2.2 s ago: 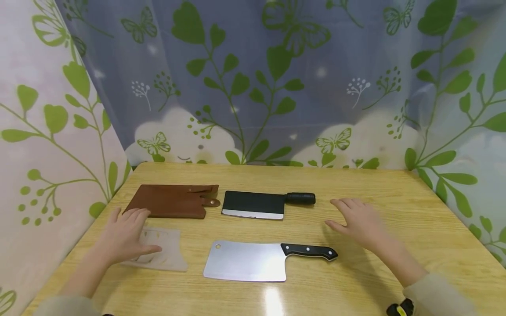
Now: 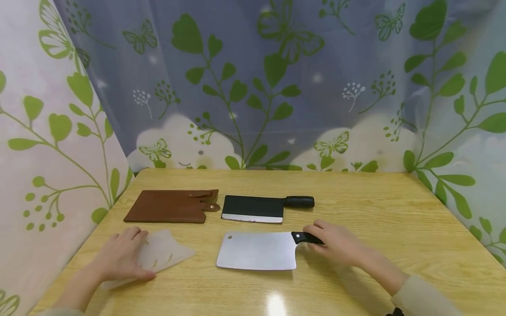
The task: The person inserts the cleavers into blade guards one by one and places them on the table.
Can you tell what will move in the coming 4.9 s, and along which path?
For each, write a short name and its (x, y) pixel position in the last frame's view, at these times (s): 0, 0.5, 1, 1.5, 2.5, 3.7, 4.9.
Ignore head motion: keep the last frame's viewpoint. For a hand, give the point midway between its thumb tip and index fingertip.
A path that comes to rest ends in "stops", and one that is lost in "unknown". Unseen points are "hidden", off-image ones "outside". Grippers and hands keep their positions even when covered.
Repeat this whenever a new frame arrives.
silver cleaver with riveted black handle: (273, 249) (284, 232) (286, 224) (282, 216) (282, 217) (286, 229) (295, 247)
translucent plastic blade guard: (149, 257) (166, 242) (190, 237) (200, 235) (202, 234) (204, 234) (211, 245)
left hand: (160, 248) (177, 236) (198, 232) (208, 231) (211, 228) (211, 231) (219, 242)
right hand: (303, 236) (316, 226) (319, 220) (315, 215) (317, 218) (316, 222) (325, 230)

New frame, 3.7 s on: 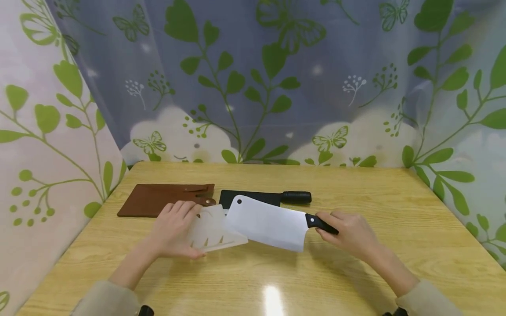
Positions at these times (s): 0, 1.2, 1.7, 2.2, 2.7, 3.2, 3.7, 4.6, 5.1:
silver cleaver with riveted black handle: (283, 226) (292, 244) (291, 243) (289, 247) (293, 256) (291, 267) (287, 256) (273, 255) (267, 254)
translucent plastic blade guard: (199, 231) (206, 242) (205, 239) (204, 239) (203, 246) (206, 257) (207, 246) (216, 248) (221, 247)
left hand: (206, 227) (214, 239) (215, 235) (215, 236) (214, 241) (221, 252) (218, 241) (226, 243) (231, 240)
right hand: (314, 219) (322, 227) (322, 227) (321, 232) (327, 241) (324, 247) (320, 242) (307, 243) (299, 243)

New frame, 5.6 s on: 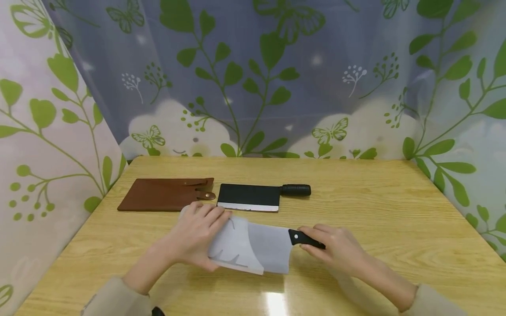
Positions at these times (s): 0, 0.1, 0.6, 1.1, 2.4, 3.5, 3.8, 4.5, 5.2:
silver cleaver with riveted black handle: (264, 245) (264, 245) (265, 246) (267, 245) (248, 241) (218, 240) (211, 240) stops
translucent plastic blade guard: (218, 240) (218, 239) (220, 241) (222, 239) (227, 239) (198, 242) (193, 243) stops
left hand: (228, 234) (229, 234) (230, 235) (233, 235) (239, 236) (208, 237) (205, 239) (200, 231) (181, 189)
right hand: (296, 235) (296, 235) (297, 236) (299, 236) (280, 230) (257, 226) (250, 226) (253, 221) (290, 182)

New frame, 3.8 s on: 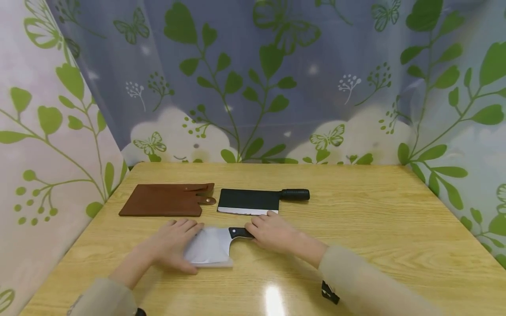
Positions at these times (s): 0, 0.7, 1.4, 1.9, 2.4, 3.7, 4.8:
black-bladed cleaver: (261, 201) (261, 201) (261, 201) (261, 201) (261, 201) (265, 204) (280, 199)
brown leather sheath: (167, 200) (167, 200) (167, 200) (167, 200) (171, 201) (165, 207) (184, 200)
left hand: (206, 242) (201, 234) (182, 193) (188, 196) (192, 200) (190, 198) (210, 196)
right hand: (250, 229) (253, 224) (289, 186) (286, 187) (281, 192) (290, 199) (307, 195)

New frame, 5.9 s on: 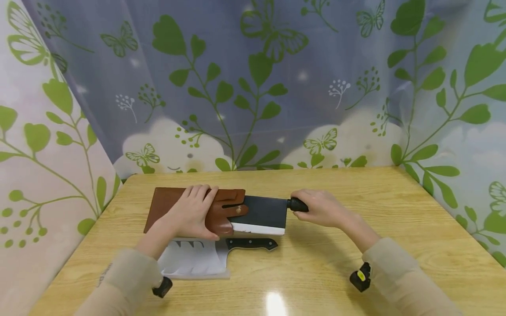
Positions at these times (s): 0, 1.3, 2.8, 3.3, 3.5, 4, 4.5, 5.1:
black-bladed cleaver: (263, 212) (260, 225) (259, 230) (275, 207) stops
brown leather sheath: (195, 212) (209, 219) (215, 220) (215, 219) (215, 218) (213, 219) (218, 222) (217, 223)
left hand: (221, 209) (237, 217) (241, 219) stops
right hand: (291, 203) (282, 206) (278, 207) (273, 206) stops

